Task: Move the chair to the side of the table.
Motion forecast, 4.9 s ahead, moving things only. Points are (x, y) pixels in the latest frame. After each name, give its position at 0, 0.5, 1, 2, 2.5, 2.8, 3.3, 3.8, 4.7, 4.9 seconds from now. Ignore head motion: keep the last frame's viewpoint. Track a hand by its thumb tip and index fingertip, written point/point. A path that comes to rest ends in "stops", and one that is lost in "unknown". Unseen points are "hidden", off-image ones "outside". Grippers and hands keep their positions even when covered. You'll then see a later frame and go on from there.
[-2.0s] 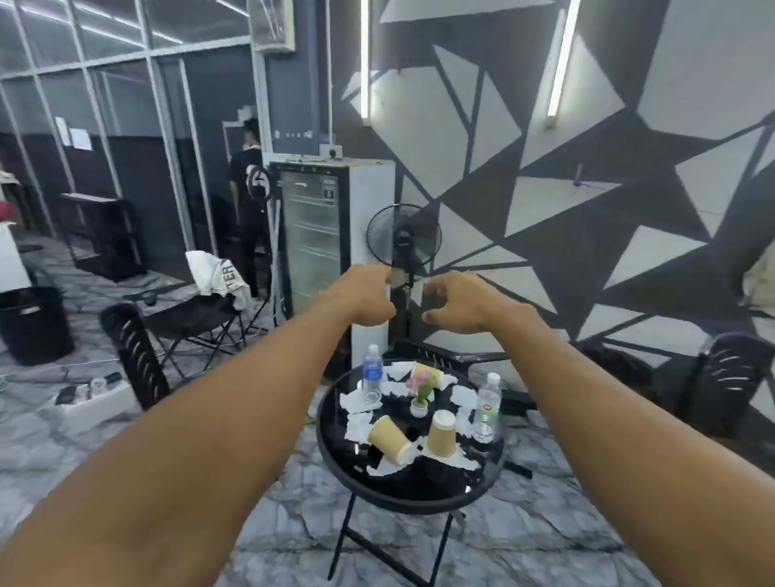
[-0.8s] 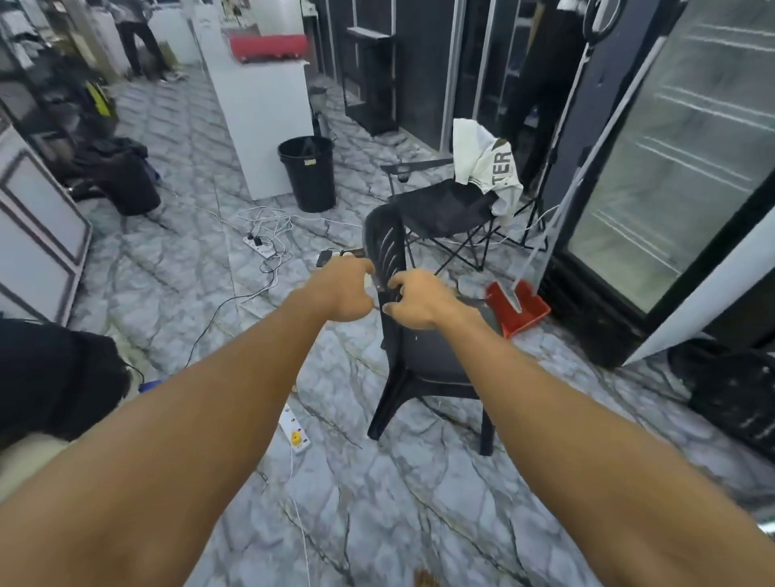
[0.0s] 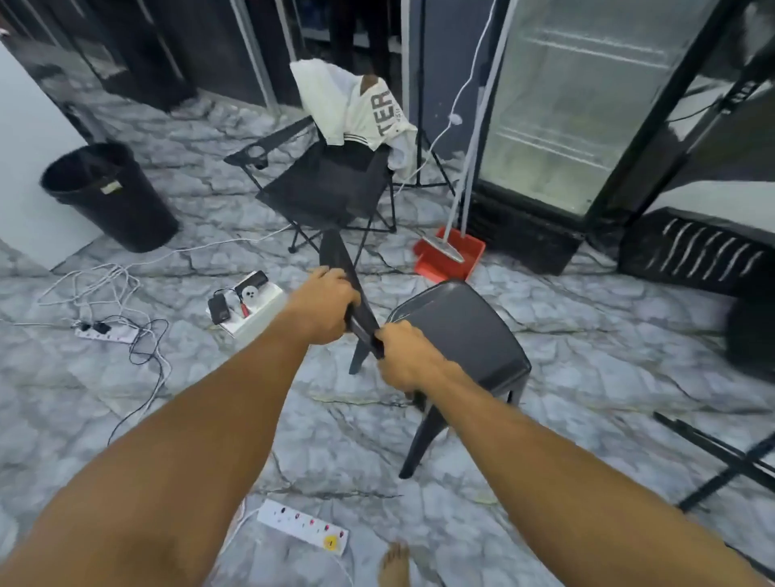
black plastic chair: (418, 339) (466, 371) (555, 461) outside outside outside outside outside stops
left hand: (347, 326)/(353, 312) (523, 334)/(500, 309) (684, 454)/(656, 426) outside outside outside unknown
right hand: (390, 363)/(386, 359) (527, 348)/(543, 338) outside unknown

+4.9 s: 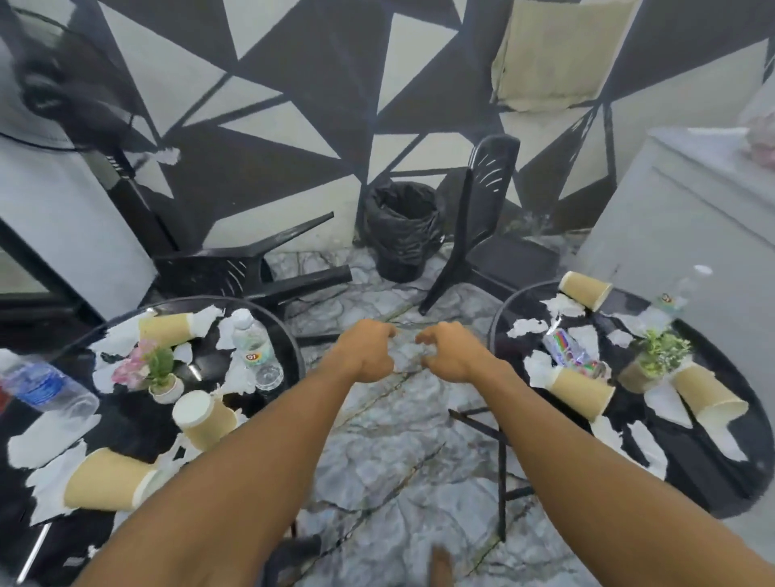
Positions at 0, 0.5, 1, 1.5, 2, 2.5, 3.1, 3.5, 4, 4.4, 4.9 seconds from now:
black plastic chair: (242, 276) (242, 276) (242, 276) (242, 276) (260, 258) (261, 266) (211, 246) (195, 241) (196, 230) (205, 232) (221, 222)
left hand: (387, 358)/(391, 330) (348, 266)/(344, 261) (307, 224)/(303, 224) (268, 225)/(260, 232) (238, 241)/(230, 247) (226, 245)/(220, 252) (175, 204)/(168, 200) (166, 187)/(160, 182) (223, 198)/(222, 186) (234, 190)/(234, 193) (245, 180)/(244, 178)
right hand: (420, 360)/(418, 340) (386, 255)/(380, 248) (328, 212)/(321, 212) (274, 212)/(266, 216) (247, 241)/(236, 239) (253, 247)/(243, 251) (216, 221)/(201, 219) (180, 199)/(155, 191) (192, 177)/(156, 169) (200, 172)/(203, 182) (209, 165)/(211, 170)

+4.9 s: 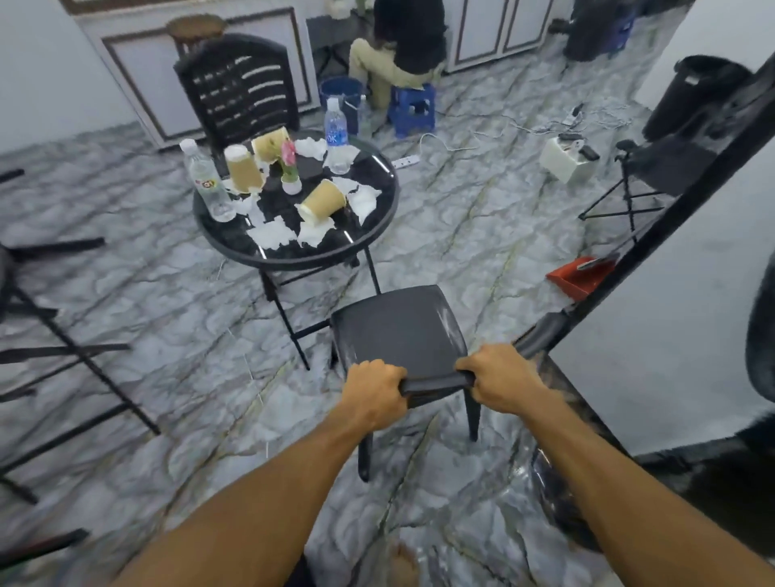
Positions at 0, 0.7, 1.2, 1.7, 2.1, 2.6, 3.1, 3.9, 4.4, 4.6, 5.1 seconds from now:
black plastic chair: (409, 351) (385, 355) (385, 352) (399, 364) stops
left hand: (393, 396)/(393, 393) (371, 408)/(367, 409) (384, 399)/(378, 404) (254, 369)/(242, 339) (77, 341)/(73, 313) (37, 275)/(35, 257) (11, 184)/(6, 172) outside outside outside outside
right hand: (475, 380)/(470, 379) (451, 383)/(448, 383) (457, 381)/(444, 380) (294, 351)/(305, 334) (130, 309)/(136, 290) (66, 249)/(74, 239) (25, 172)/(29, 167) outside outside outside outside

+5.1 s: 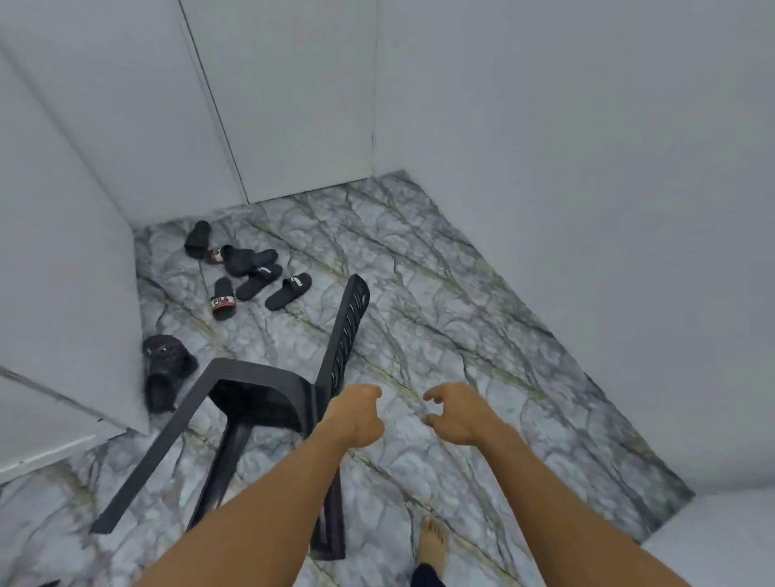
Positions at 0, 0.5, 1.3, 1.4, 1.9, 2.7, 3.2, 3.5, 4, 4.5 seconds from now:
black plastic chair: (279, 397) (279, 397) (255, 403) (258, 403) (244, 396) (219, 515) outside outside outside outside
left hand: (374, 419)/(378, 393) (361, 286)/(360, 282) (358, 273)/(353, 273) (355, 273)/(354, 275) (308, 237)/(308, 241) (277, 384)/(276, 393) (130, 554)/outside outside outside outside
right hand: (422, 419)/(427, 397) (386, 279)/(383, 273) (373, 270)/(373, 272) (373, 269)/(372, 270) (330, 254)/(313, 245) (292, 355)/(287, 360) (127, 455)/(112, 445) outside outside outside

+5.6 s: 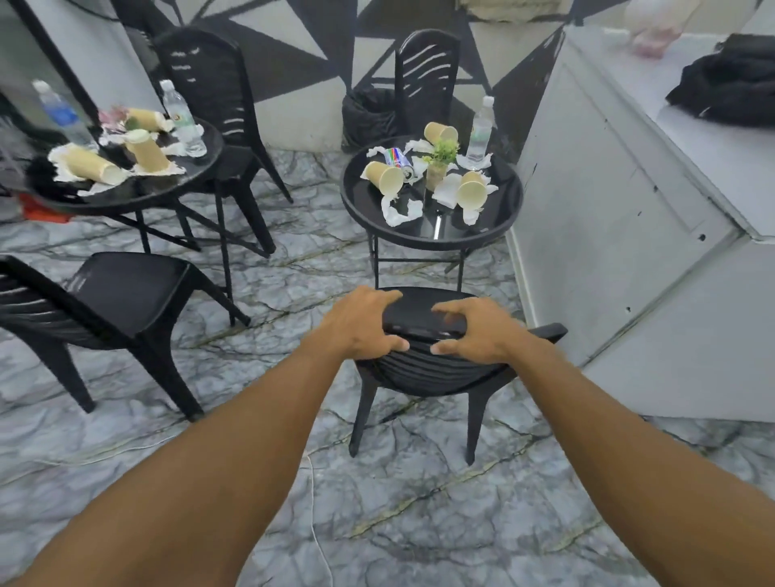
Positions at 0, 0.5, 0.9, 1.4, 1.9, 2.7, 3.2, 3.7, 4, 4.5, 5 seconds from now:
black plastic chair: (424, 351) (416, 280) stops
black plastic chair: (425, 87) (425, 87) (425, 87) (425, 87) (425, 87) (421, 87) (431, 93) (427, 107) (425, 111) (408, 140) (411, 147)
left hand: (409, 343)/(398, 288) (305, 267)/(308, 248) (272, 200)/(279, 188) (272, 121)/(281, 114) (299, 72)/(308, 69) (381, 25)/(394, 17) (421, 33)/(443, 27) (427, 34)/(431, 25) (422, 24)/(431, 23) (426, 56)/(423, 54) (431, 65)/(430, 64)
right hand: (430, 349)/(433, 304) (337, 259)/(342, 242) (301, 196)/(307, 188) (296, 123)/(301, 121) (317, 74)/(321, 75) (390, 30)/(405, 25) (414, 25)/(418, 27) (415, 32)/(415, 37) (411, 28)/(410, 33) (392, 53)/(394, 55) (396, 56)/(397, 57)

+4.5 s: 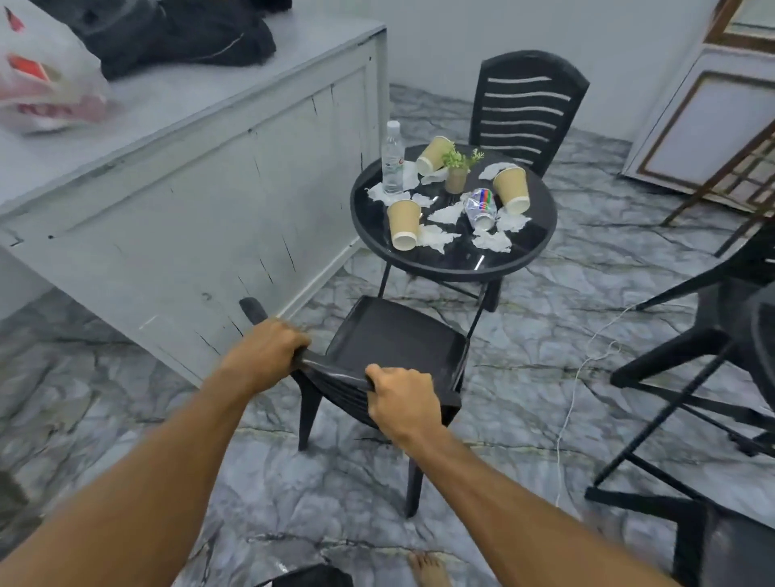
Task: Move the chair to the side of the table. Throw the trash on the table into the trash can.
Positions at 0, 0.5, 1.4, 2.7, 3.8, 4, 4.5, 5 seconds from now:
black plastic chair: (381, 357) (374, 363) (352, 370) stops
crushed drink can: (481, 208) (481, 208) (481, 208) (488, 202) (198, 382) outside outside hidden
brown paper cup: (512, 190) (512, 190) (512, 190) (507, 185) (232, 312) (173, 514) outside hidden
left hand: (283, 358)/(287, 360) (270, 369)/(273, 368) (505, 272)/(503, 250) (500, 213)/(489, 206) (268, 393)/(233, 398) outside outside outside
right hand: (375, 383)/(372, 378) (355, 397)/(354, 394) (566, 274)/(561, 255) (516, 188)/(523, 164) (284, 327)/(240, 271) (237, 525)/(170, 477) outside outside

